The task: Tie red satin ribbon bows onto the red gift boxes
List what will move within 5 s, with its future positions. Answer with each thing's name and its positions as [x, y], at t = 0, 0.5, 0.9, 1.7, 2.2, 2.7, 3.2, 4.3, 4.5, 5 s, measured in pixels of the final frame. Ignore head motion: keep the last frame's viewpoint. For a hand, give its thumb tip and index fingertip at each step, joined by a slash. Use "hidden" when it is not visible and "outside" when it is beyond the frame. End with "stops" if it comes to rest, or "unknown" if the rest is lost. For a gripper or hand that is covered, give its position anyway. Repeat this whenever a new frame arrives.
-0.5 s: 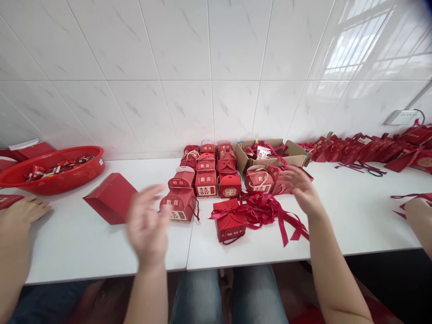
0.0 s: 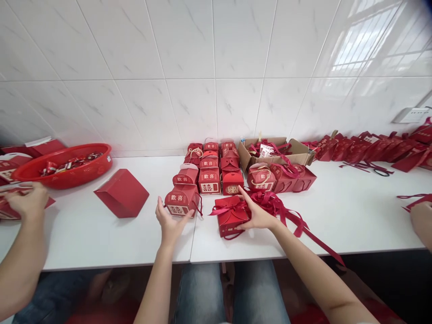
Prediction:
red gift box with round gold emblem: [232, 218] [365, 208] [357, 203] stops
red gift box with double-happiness label: [182, 202] [181, 202] [181, 202] [206, 215] [219, 219] [224, 221] stops
red satin ribbon: [230, 208] [373, 192] [370, 188] stops
red satin ribbon: hidden hidden hidden [284, 223] [298, 209] [251, 207] [248, 213] [241, 205] stops
left hand: [191, 211]/[159, 197] [194, 211]/[164, 199] [194, 211]/[164, 198] [210, 229]/[189, 207] [209, 226]/[204, 201] [216, 212]/[223, 206] [218, 209]/[223, 209] stops
right hand: [240, 215]/[237, 200] [342, 202]/[417, 210] [326, 200]/[395, 208] [287, 232]/[282, 234] [314, 199]/[312, 209] [230, 201]/[243, 208] stops

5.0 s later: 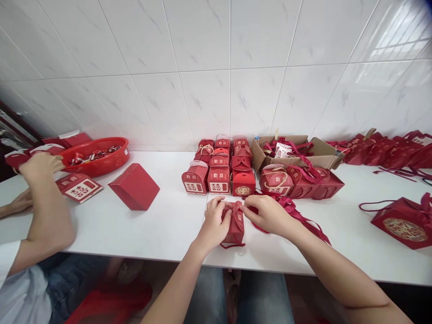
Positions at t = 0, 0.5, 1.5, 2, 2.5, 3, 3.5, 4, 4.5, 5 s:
red satin ribbon: [253, 212] [253, 211] [240, 209] [241, 207] [219, 211] [214, 211] [226, 212] [221, 209] [224, 216] [224, 177]
left hand: [229, 210]/[233, 210] [229, 209]/[234, 209] [231, 197]/[234, 202] [223, 221]/[218, 213] [205, 215]/[201, 212] [209, 207]/[211, 215] [196, 189]/[197, 196] [175, 171]/[177, 181] [154, 155]/[161, 167] [204, 139]/[208, 153]
right hand: [242, 207]/[250, 216] [242, 207]/[253, 217] [235, 201]/[228, 200] [240, 200]/[237, 198] [216, 211]/[220, 205] [214, 211]/[215, 208] [252, 225]/[254, 242] [273, 210]/[272, 219] [266, 194]/[260, 191] [222, 178]/[227, 190]

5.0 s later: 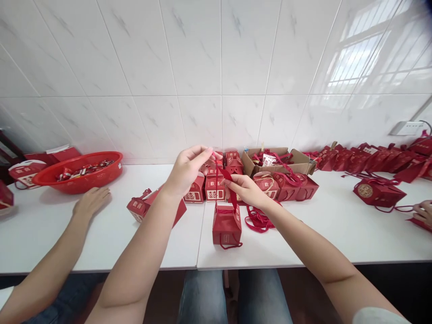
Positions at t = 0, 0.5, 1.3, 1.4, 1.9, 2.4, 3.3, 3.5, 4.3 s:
red satin ribbon: [226, 178] [226, 172] [228, 173] [228, 174] [226, 182] [224, 195] [228, 210] [232, 215] [235, 215]
left hand: [213, 150]/[215, 160] [227, 148]/[227, 156] [233, 152]/[233, 161] [235, 153]/[234, 161] [235, 164]/[223, 161] [228, 175]/[232, 182] [183, 199]/[186, 202] [178, 213]/[182, 214] [213, 215]/[216, 215]
right hand: [224, 180]/[227, 190] [230, 172]/[234, 180] [229, 169]/[231, 183] [232, 167]/[232, 185] [230, 170]/[229, 175] [237, 191]/[237, 196] [274, 213]/[272, 213] [285, 230]/[285, 230] [250, 227]/[250, 221]

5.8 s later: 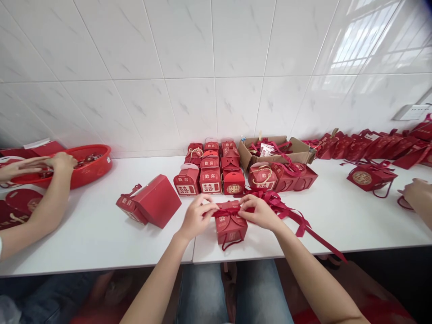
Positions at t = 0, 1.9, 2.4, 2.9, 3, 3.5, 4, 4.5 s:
red gift box with double-happiness label: [231, 225] [337, 193] [343, 195] stops
red gift box with double-happiness label: [306, 177] [306, 177] [300, 172] [287, 159] [244, 187] [216, 206] stops
red satin ribbon: [229, 211] [349, 184] [354, 186] stops
red satin ribbon: hidden hidden hidden hidden hidden [271, 199] [234, 220] [236, 228]
left hand: [213, 210]/[219, 211] [204, 230]/[202, 220] [205, 230]/[202, 221] [206, 231]/[204, 222] [206, 232]/[203, 221] [207, 236]/[204, 215] [224, 250]/[222, 228] [233, 251]/[235, 254]
right hand: [240, 214]/[241, 218] [317, 192]/[332, 182] unknown

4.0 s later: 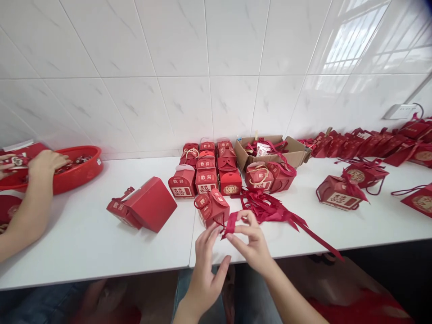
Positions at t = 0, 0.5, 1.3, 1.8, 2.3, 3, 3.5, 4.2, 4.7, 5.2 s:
red gift box with double-happiness label: [213, 209] [213, 209] [213, 209] [213, 209] [216, 213] [221, 222] stops
red satin ribbon: [232, 223] [234, 231] [233, 251] [246, 238] [244, 226] [243, 223] [231, 202] [223, 207] [212, 210] [203, 206]
left hand: [222, 256]/[220, 232] [231, 256]/[233, 258] [212, 242]/[216, 238] [183, 190]/[181, 190] [212, 206]/[215, 199] [218, 206]/[219, 208] [213, 204]/[208, 205] [200, 218]/[193, 210] [201, 216]/[197, 213] [175, 199]/[178, 206]
right hand: [232, 235]/[230, 234] [236, 233]/[237, 242] [235, 259]/[242, 270] [239, 217]/[247, 228] [219, 193]/[229, 199] [221, 202]/[229, 207] [231, 182]/[231, 189] [215, 208]/[218, 212] [209, 211]/[210, 213] [226, 205]/[224, 191]

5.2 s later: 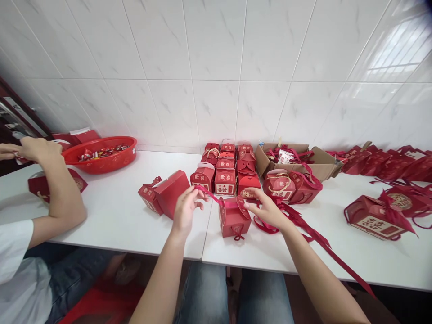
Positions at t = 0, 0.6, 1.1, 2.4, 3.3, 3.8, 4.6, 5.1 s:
red gift box with double-happiness label: [235, 219] [234, 218] [231, 209] stops
red satin ribbon: [223, 202] [240, 206] [239, 197] [230, 196] stops
left hand: [198, 191]/[200, 198] [208, 207]/[213, 221] [217, 213]/[221, 234] [205, 181]/[208, 182] [220, 171]/[217, 171] [210, 168]/[213, 168] [194, 158]/[204, 164] [205, 168]/[201, 178]
right hand: [244, 205]/[242, 191] [256, 203]/[258, 227] [255, 203]/[249, 209] [252, 210]/[253, 211] [253, 174]/[253, 177] [246, 212]/[246, 221] [263, 197]/[262, 199] [274, 170]/[269, 173]

